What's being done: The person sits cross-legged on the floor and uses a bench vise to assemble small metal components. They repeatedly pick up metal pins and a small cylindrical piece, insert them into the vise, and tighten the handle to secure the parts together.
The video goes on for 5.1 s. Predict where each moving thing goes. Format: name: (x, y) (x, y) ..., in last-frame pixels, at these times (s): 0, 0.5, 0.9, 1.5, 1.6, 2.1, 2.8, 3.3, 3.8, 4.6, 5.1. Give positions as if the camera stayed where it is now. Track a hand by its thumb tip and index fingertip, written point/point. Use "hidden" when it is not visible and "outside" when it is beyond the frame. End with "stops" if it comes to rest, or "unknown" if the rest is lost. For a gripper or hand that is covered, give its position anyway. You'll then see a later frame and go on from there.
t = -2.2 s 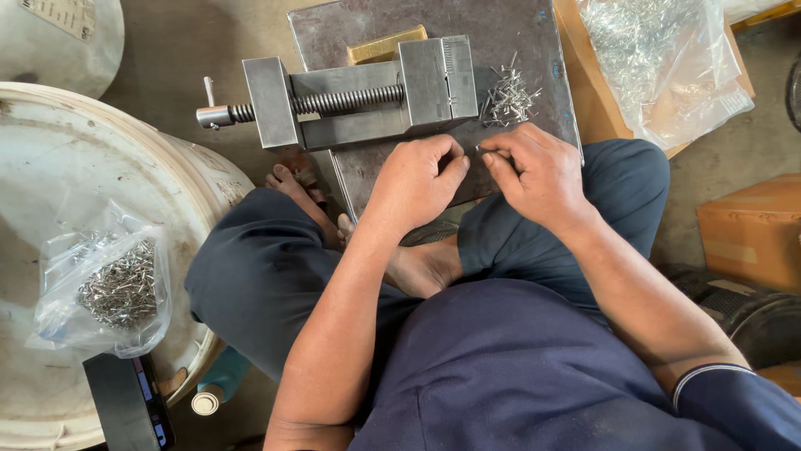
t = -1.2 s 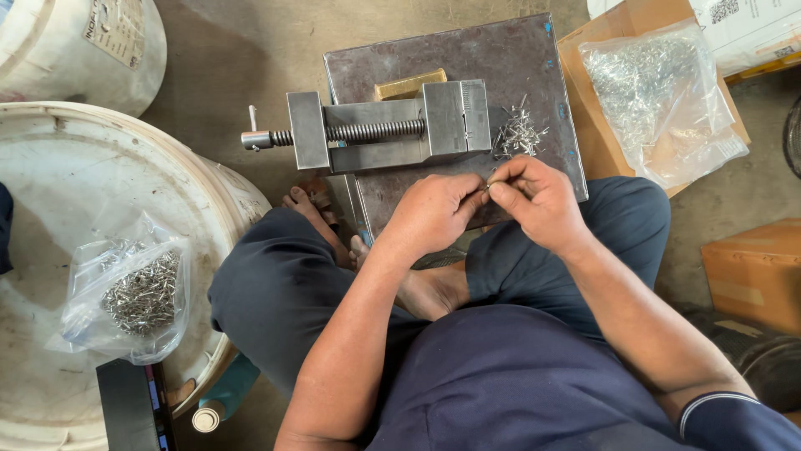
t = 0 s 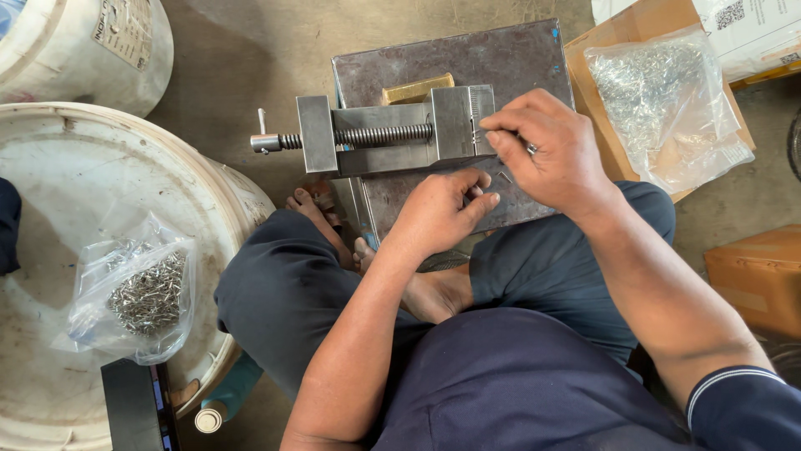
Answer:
small metal pin: (506, 177) (506, 177) (504, 170) (492, 176) (492, 176) (486, 142) (467, 134) hidden hidden hidden hidden
left hand: (497, 201)/(486, 188) (490, 193)/(482, 177) (490, 195)/(482, 179) (492, 190)/(485, 187) (489, 189)/(482, 189) (496, 197)/(483, 180) (496, 198)/(485, 177) (496, 194)/(493, 172) (501, 191)/(492, 176) (500, 189)/(492, 177) (501, 188)/(493, 168)
right hand: (496, 134)/(492, 125) (506, 173)/(507, 164) (507, 170)/(508, 168) (502, 177)/(499, 171) (501, 177)/(498, 173) (503, 140)/(510, 134) (489, 134)/(488, 126) (521, 172)/(521, 161) (532, 177)/(531, 170) (511, 175)/(516, 163) (508, 177)/(514, 171)

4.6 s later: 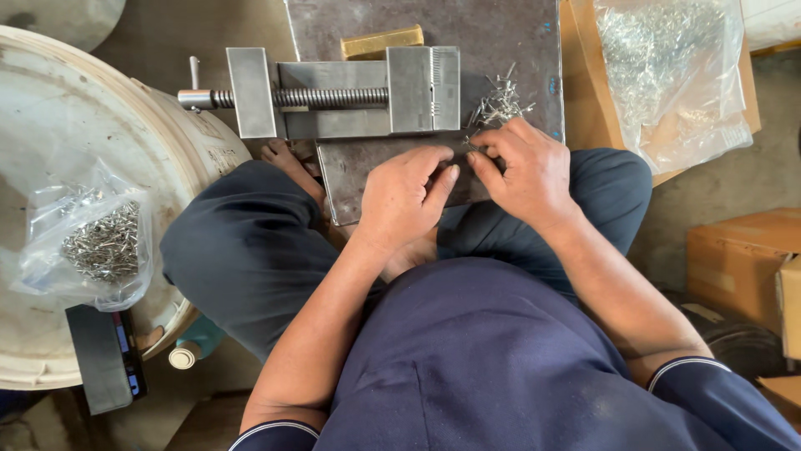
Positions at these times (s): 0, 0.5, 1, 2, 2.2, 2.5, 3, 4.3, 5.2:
small metal pin: (468, 142) (464, 153) (455, 154) (456, 156) (460, 159) (459, 158) (468, 96) hidden hidden
left hand: (454, 171)/(448, 156) (455, 170)/(449, 147) (450, 156)/(439, 163) (441, 154)/(452, 169) (453, 167)/(459, 180) (456, 169)/(459, 177) (455, 166)/(458, 174) (391, 180)/(399, 190) (397, 179)/(407, 197)
right hand: (472, 155)/(478, 143) (468, 157)/(476, 152) (463, 162)/(467, 154) (459, 155)/(469, 152) (463, 159)/(471, 151) (473, 160)/(467, 156) (484, 98)/(492, 94) (466, 198)/(471, 187) (457, 209)/(456, 199)

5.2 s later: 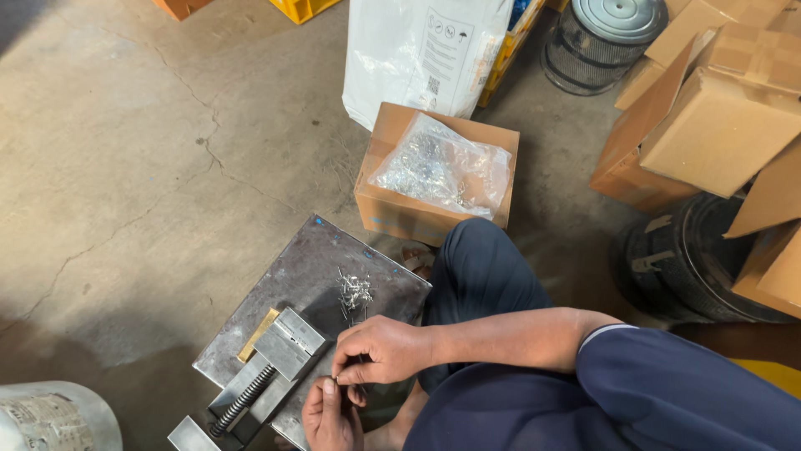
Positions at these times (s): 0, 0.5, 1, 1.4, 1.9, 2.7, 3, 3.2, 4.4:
small metal pin: (334, 380) (313, 353) (290, 324) (287, 323) hidden hidden hidden hidden hidden
small metal pin: hidden hidden hidden hidden hidden (347, 303) (350, 309) (351, 308) (276, 321)
left hand: (327, 386)/(345, 388) (331, 364)/(332, 351) (336, 351)/(331, 333) (336, 350)/(331, 329) (316, 353)/(317, 342) (322, 350)/(322, 340) (322, 351)/(322, 340) (323, 349)/(321, 340) (333, 343)/(334, 332)
right hand: (344, 380)/(341, 374) (321, 344)/(322, 335) (294, 320)/(294, 314) (296, 319)/(290, 316) (350, 299)/(345, 294) (350, 299)/(347, 298) (356, 294)/(351, 289) (356, 303)/(352, 295) (283, 312)/(282, 310)

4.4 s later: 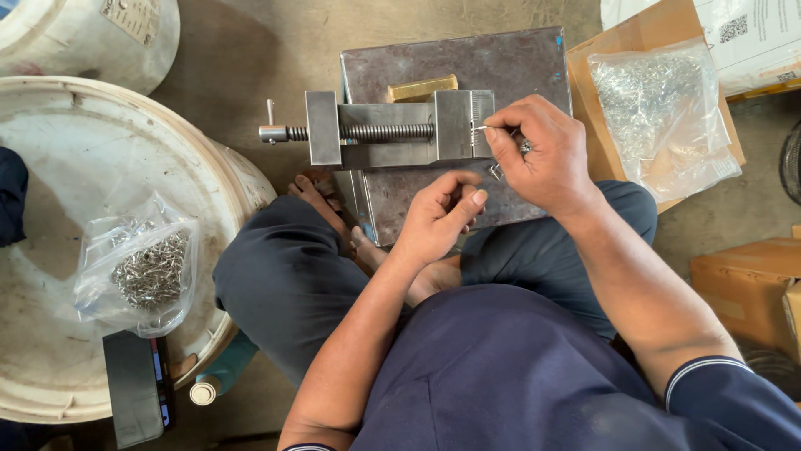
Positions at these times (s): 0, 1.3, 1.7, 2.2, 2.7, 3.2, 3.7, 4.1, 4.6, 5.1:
small metal pin: hidden (501, 171) (505, 177) (489, 181) (479, 151) hidden hidden hidden hidden hidden
small metal pin: hidden hidden hidden hidden hidden hidden hidden (494, 180) (481, 182) (479, 144)
right hand: (492, 126)/(494, 123) (509, 177)/(509, 170) (510, 183)/(510, 180) (497, 180)/(502, 176) (487, 153)/(489, 146) (514, 174)/(516, 167) (498, 179)/(499, 174) (510, 176)/(502, 176) (489, 181)/(494, 176) (485, 143)/(491, 137)

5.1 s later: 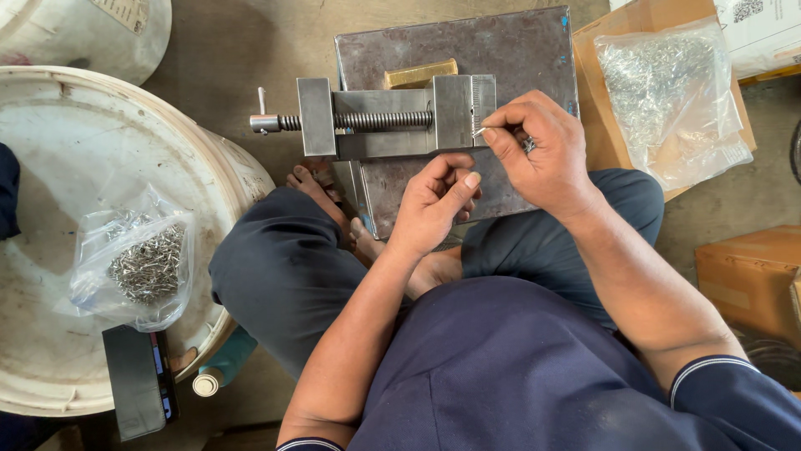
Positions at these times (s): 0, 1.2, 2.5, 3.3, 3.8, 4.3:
small metal pin: hidden hidden (487, 168) (482, 128) hidden hidden
left hand: (473, 179)/(474, 167) (475, 182)/(477, 166) (471, 182)/(482, 186) (478, 184)/(482, 181) (476, 180)/(479, 172) (479, 181)/(481, 172)
right hand: (486, 129)/(493, 123) (503, 155)/(503, 146) (496, 167)/(504, 163) (499, 137)/(498, 127) (517, 149)/(517, 139) (511, 146)/(510, 136)

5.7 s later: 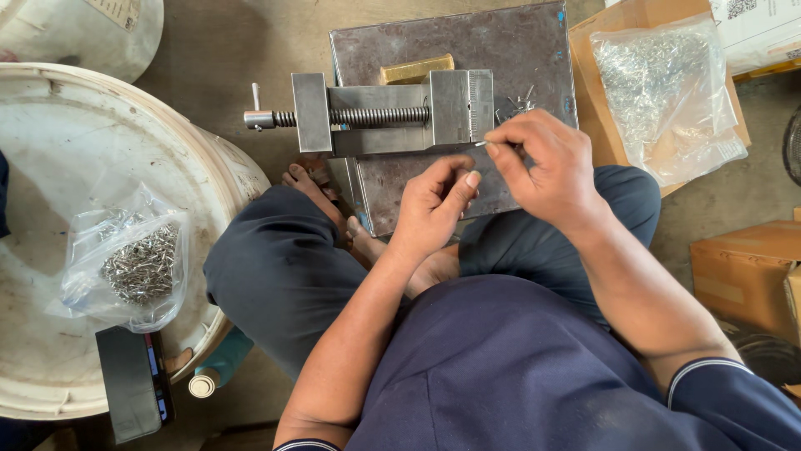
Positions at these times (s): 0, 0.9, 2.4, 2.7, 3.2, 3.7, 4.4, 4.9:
small metal pin: hidden hidden (511, 160) (507, 159) (510, 159) (491, 176) (473, 168) (475, 143)
left hand: (474, 178)/(475, 169) (481, 188)/(478, 167) (474, 179)/(473, 162) (475, 180)/(475, 162) (481, 185)/(477, 167) (482, 186)/(480, 167) (459, 171)/(469, 183) (472, 180)/(475, 156)
right hand: (491, 143)/(497, 138) (545, 152)/(547, 140) (518, 171)/(522, 162) (510, 168)/(515, 166) (518, 161)/(521, 160) (514, 172)/(510, 179) (478, 168)/(487, 160) (482, 140)/(486, 134)

